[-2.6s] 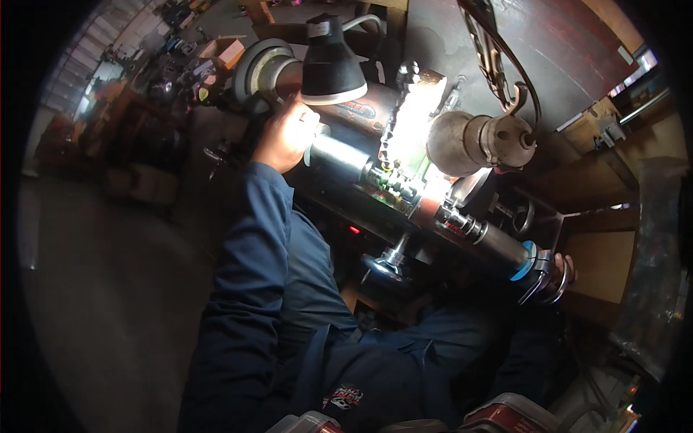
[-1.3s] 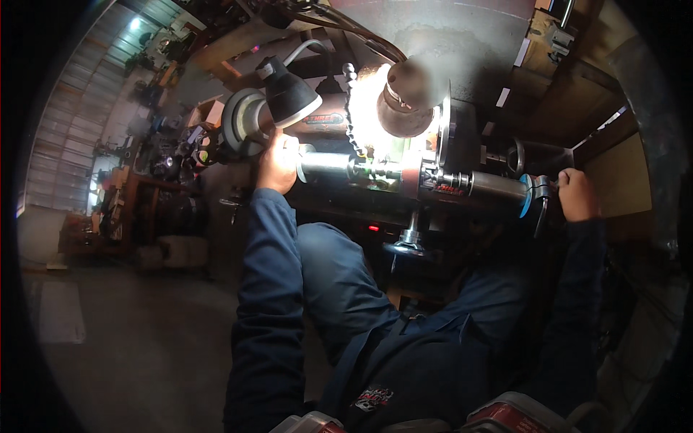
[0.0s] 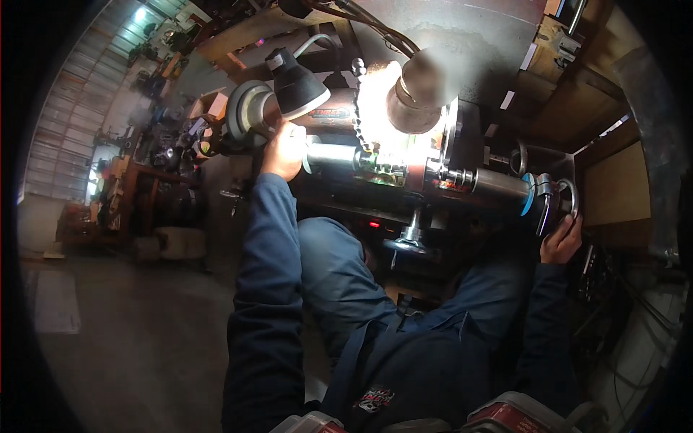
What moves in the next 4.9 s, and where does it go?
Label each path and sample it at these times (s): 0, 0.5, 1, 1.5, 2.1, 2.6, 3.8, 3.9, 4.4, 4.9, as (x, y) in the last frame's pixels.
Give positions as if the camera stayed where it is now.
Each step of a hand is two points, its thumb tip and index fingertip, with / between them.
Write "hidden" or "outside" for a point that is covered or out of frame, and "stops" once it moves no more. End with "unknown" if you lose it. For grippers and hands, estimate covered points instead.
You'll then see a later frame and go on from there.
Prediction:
chrome tailstock handwheel: (566, 204) (568, 203) (564, 238) (564, 238) (564, 238) (564, 238) hidden hidden hidden hidden
dirty grey rag: hidden hidden hidden (567, 339) (587, 323) (620, 329) (472, 187) (469, 188) (464, 181) (461, 182)
large dark metal disc: (452, 132) (452, 132) (452, 132) (452, 132) (452, 132) (452, 132) (484, 146) (477, 146) (471, 146) (471, 153)
left hand: (301, 132)/(298, 131) (301, 131)/(296, 126) (292, 156)/(293, 141) (269, 166)/(270, 154) (273, 177)/(270, 163) (309, 213)/(299, 207) (453, 156)/(463, 155) (449, 155)/(463, 148) (462, 169)/(458, 163) (456, 170)/(453, 164)
right hand: (566, 216)/(572, 206) (546, 193)/(549, 179) (531, 302)/(538, 297) (569, 343)/(575, 343) (586, 328)/(586, 329) (628, 334)/(631, 323) (482, 114)/(466, 125) (474, 114)/(459, 117) (475, 103)/(456, 116) (476, 157)/(473, 112)

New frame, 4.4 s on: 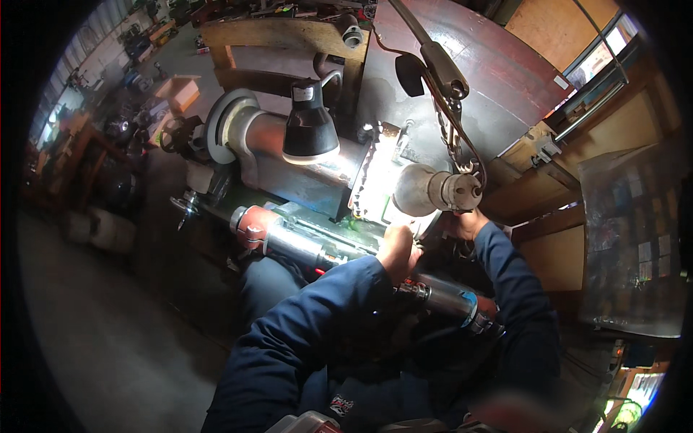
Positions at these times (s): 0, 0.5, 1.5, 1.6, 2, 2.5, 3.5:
large dark metal disc: (440, 225) (435, 229) (430, 231) (434, 231) (430, 231) (428, 230) (436, 208)
left hand: (419, 238)/(415, 231) (413, 238)/(411, 232) (412, 240)/(411, 227) (414, 235)/(415, 224) (406, 219)/(418, 216) (404, 219)/(421, 217) (403, 219)/(424, 214)
right hand: (452, 185)/(428, 190) (436, 231)/(443, 189) (442, 195)/(424, 196) (440, 212)/(436, 188) (445, 189)/(421, 201) (446, 187)/(420, 202) (437, 195)/(426, 193)

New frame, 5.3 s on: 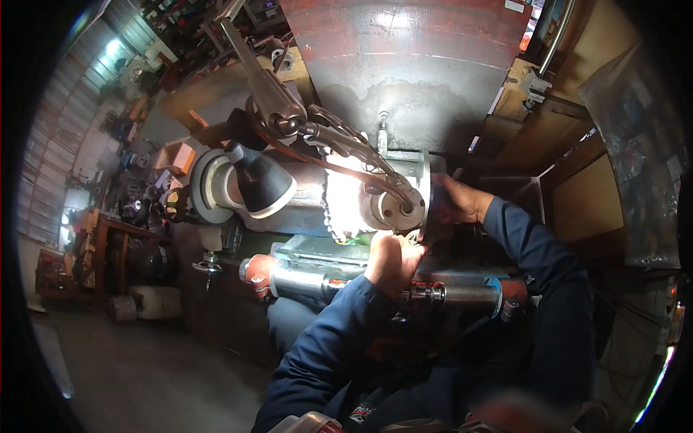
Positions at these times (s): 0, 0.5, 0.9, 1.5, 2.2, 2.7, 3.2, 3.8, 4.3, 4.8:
dirty grey rag: (415, 240) (414, 241) (414, 243) (415, 242) (516, 330) (420, 277) (471, 355) (493, 357) (591, 329) hidden
left hand: (398, 218)/(419, 207) (401, 216)/(423, 204) (400, 219)/(421, 205) (400, 217)/(422, 204) (500, 344)/(511, 318) (407, 352)/(403, 333) (410, 339)/(413, 330) (409, 275)/(408, 271) (351, 327)/(353, 322) (241, 293)/(233, 286)
right hand: (434, 177)/(418, 202) (433, 175)/(419, 201) (428, 208)/(434, 166) (436, 184)/(435, 172) (542, 262)/(525, 221) (421, 287)/(425, 259) (491, 346)/(482, 342) (507, 355)/(515, 346) (591, 323)/(590, 323) (582, 308)/(580, 305)

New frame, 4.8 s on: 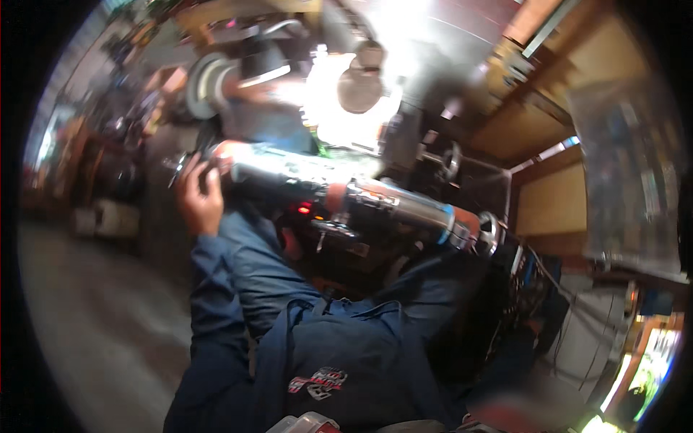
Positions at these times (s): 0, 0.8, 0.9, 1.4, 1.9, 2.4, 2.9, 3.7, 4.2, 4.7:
steel vernier caliper: hidden hidden hidden (376, 197) (342, 197) (341, 194) (338, 195) (342, 204) (347, 211) (348, 213)
left hand: (211, 170)/(205, 163) (248, 148)/(244, 141) (250, 148)/(245, 144) (253, 127)/(247, 131) (253, 128)/(248, 126) (255, 127)/(249, 130) (252, 128)/(246, 130) (252, 131)/(246, 133) (253, 137)/(247, 136) (249, 138)/(246, 137)
right hand: (539, 304)/(538, 301) (562, 341)/(563, 345) (571, 318)/(559, 320) (349, 219)/(339, 214) (323, 210)/(308, 213) (328, 200)/(309, 213) (326, 200)/(306, 219) (325, 208)/(308, 230) (332, 216)/(312, 236) (333, 219)/(311, 239)

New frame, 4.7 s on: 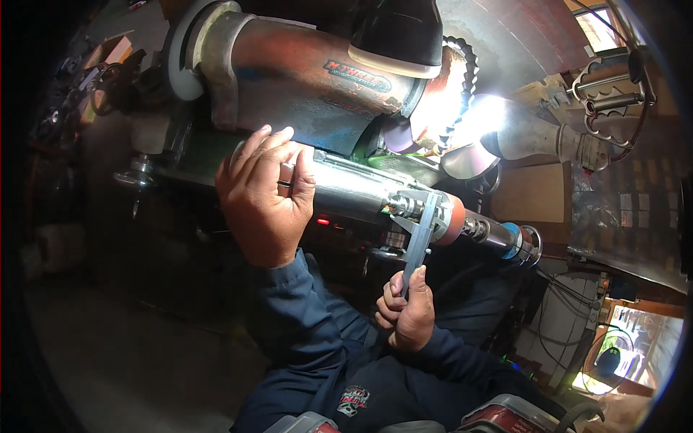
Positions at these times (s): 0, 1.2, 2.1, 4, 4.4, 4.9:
small chrome crank handwheel: (387, 254) (387, 254) (387, 254) (387, 254) (380, 251) (371, 256)
left hand: (302, 151)/(294, 148) (302, 156)/(292, 152) (303, 155)/(292, 151) (351, 226)/(359, 232) (343, 224)/(363, 239) (333, 228)/(354, 240)

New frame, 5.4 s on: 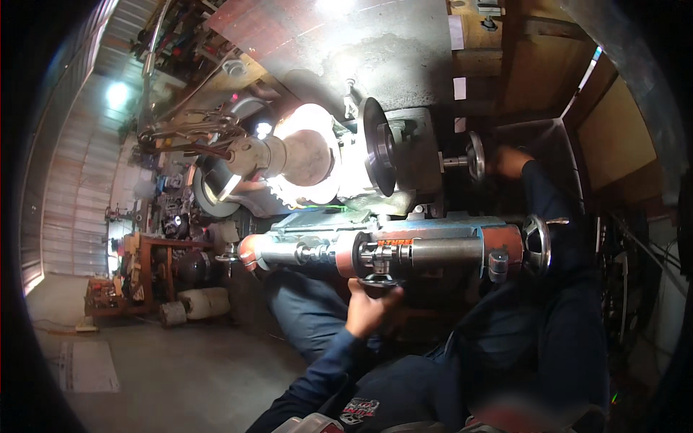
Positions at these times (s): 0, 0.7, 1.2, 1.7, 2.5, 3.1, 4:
left hand: (390, 289)/(372, 278) (403, 290)/(385, 278) (391, 301)/(396, 296) (360, 280)/(346, 271) (387, 280)/(380, 271) (376, 269)/(383, 261) (401, 289)/(390, 259)
right hand: (488, 159)/(491, 153) (484, 185)/(487, 184) (488, 168)/(493, 181) (487, 154)/(486, 153) (486, 167)/(485, 164) (488, 192)/(483, 196) (484, 144)/(482, 141)

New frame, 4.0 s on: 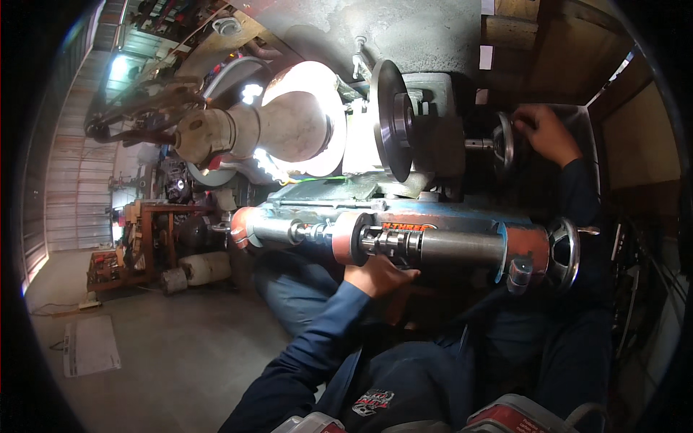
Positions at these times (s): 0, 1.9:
left hand: (409, 272)/(400, 237) (419, 260)/(400, 226)
right hand: (516, 123)/(514, 119) (517, 156)/(516, 155)

